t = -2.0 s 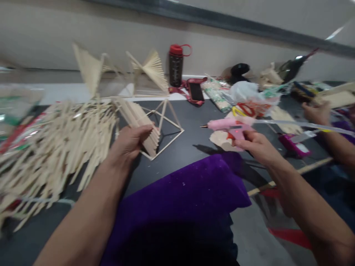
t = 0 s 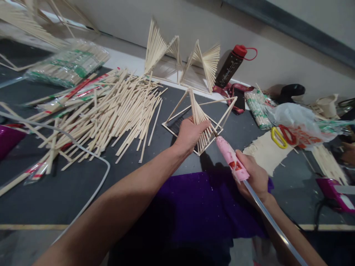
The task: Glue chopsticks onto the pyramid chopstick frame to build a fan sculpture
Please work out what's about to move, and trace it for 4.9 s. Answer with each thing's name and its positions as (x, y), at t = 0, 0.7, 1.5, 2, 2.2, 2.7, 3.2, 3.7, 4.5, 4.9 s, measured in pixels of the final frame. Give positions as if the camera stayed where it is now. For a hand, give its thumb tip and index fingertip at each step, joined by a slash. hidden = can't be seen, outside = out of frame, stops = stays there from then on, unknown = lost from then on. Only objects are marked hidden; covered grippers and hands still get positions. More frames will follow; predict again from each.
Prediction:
pink hot glue gun: (232, 158) (230, 158) (232, 159) (266, 146) (316, 135) (289, 143) (274, 149) (275, 153) (278, 156) (278, 156)
right hand: (232, 169)/(234, 152) (233, 169)/(237, 155) (234, 170)/(238, 154) (257, 163)/(256, 160) (308, 149)/(304, 146) (299, 148)/(292, 147) (290, 156)/(284, 152) (292, 172)/(287, 165) (286, 170)/(285, 162) (225, 132)/(222, 129)

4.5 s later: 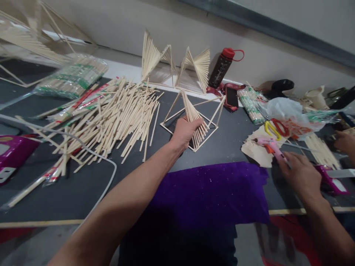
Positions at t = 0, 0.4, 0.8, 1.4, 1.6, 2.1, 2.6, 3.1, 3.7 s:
pyramid chopstick frame with partial fan: (193, 120) (194, 120) (193, 119) (194, 119) (193, 120) (194, 119) (194, 118) (194, 118) (205, 124)
left hand: (205, 120)/(202, 121) (205, 120)/(201, 122) (205, 120)/(202, 122) (206, 122)/(202, 121) (206, 122)/(202, 122) (206, 122)/(203, 122) (206, 123)/(203, 121) (202, 114)/(200, 115) (204, 117)/(203, 116)
right hand: (279, 159)/(278, 152) (219, 128)/(215, 125) (210, 128)/(208, 125) (209, 128)/(209, 127) (208, 128)/(209, 127) (208, 128)/(209, 128) (208, 128)/(209, 128) (217, 124)/(218, 127) (245, 118)/(245, 121)

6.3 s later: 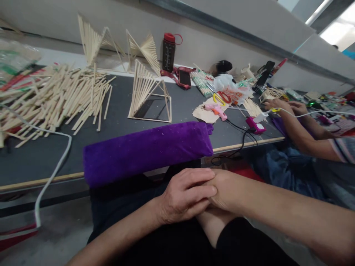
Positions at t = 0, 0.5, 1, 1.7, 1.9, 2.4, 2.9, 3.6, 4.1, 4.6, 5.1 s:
pyramid chopstick frame with partial fan: (150, 96) (150, 96) (150, 96) (150, 96) (150, 96) (146, 100) (148, 100) (135, 91) (132, 90) (142, 95) (145, 100)
left hand: (207, 200)/(215, 192) (216, 213)/(219, 174) (178, 181)/(183, 175) (146, 122)/(148, 118) (139, 113)/(139, 109) (137, 90)/(139, 93) (142, 98)/(141, 96) (133, 91)/(129, 88) (121, 86)/(115, 81) (129, 89)/(125, 86) (135, 95)/(133, 91)
right hand: (180, 176)/(185, 164) (198, 178)/(221, 165) unknown

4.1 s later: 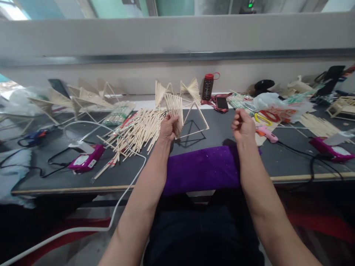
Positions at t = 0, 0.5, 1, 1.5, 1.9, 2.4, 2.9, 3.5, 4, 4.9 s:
pyramid chopstick frame with partial fan: (186, 118) (192, 121) (193, 124) stops
left hand: (179, 117)/(176, 114) (185, 119)/(182, 116) (188, 123)/(186, 119) (188, 122)/(187, 117) (187, 124)/(187, 119) (185, 123)/(185, 119) (154, 130)/(152, 126) (164, 134)/(167, 133) (170, 138)/(170, 138) unknown
right hand: (240, 109)/(237, 112) (211, 125)/(210, 126) (211, 133)/(209, 135) (211, 135)/(210, 134) (212, 132)/(212, 132) unknown

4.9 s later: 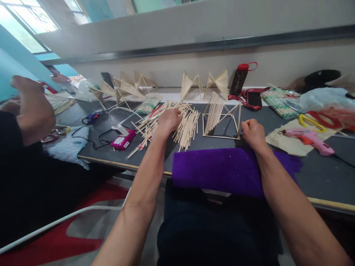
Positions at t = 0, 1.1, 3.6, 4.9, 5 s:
pair of wooden chopsticks: hidden hidden (161, 90) (157, 98) (185, 111)
right hand: (243, 124)/(242, 128) (245, 126)/(243, 127) (241, 125)/(242, 130) (254, 114)/(250, 122) (239, 119)/(239, 121)

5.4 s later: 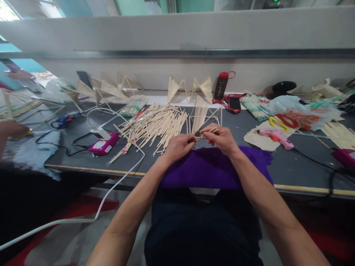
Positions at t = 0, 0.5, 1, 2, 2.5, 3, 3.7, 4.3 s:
pair of wooden chopsticks: (204, 134) (222, 124) (220, 127) (234, 133) (209, 137) (228, 135) (216, 133) (208, 136)
single wooden chopstick: hidden (182, 149) (178, 148) (194, 130) (198, 129) (203, 128) (212, 128) (196, 119)
left hand: (193, 143)/(196, 144) (177, 138)/(179, 138) (177, 149)/(178, 148) (199, 120)/(196, 125) (201, 121)/(197, 126) unknown
right hand: (203, 134)/(201, 133) (232, 114)/(229, 118) (232, 114)/(229, 118) (230, 118)/(226, 119) (199, 138)/(205, 143) (225, 116)/(218, 124) (223, 116)/(213, 121) (205, 136)/(204, 138)

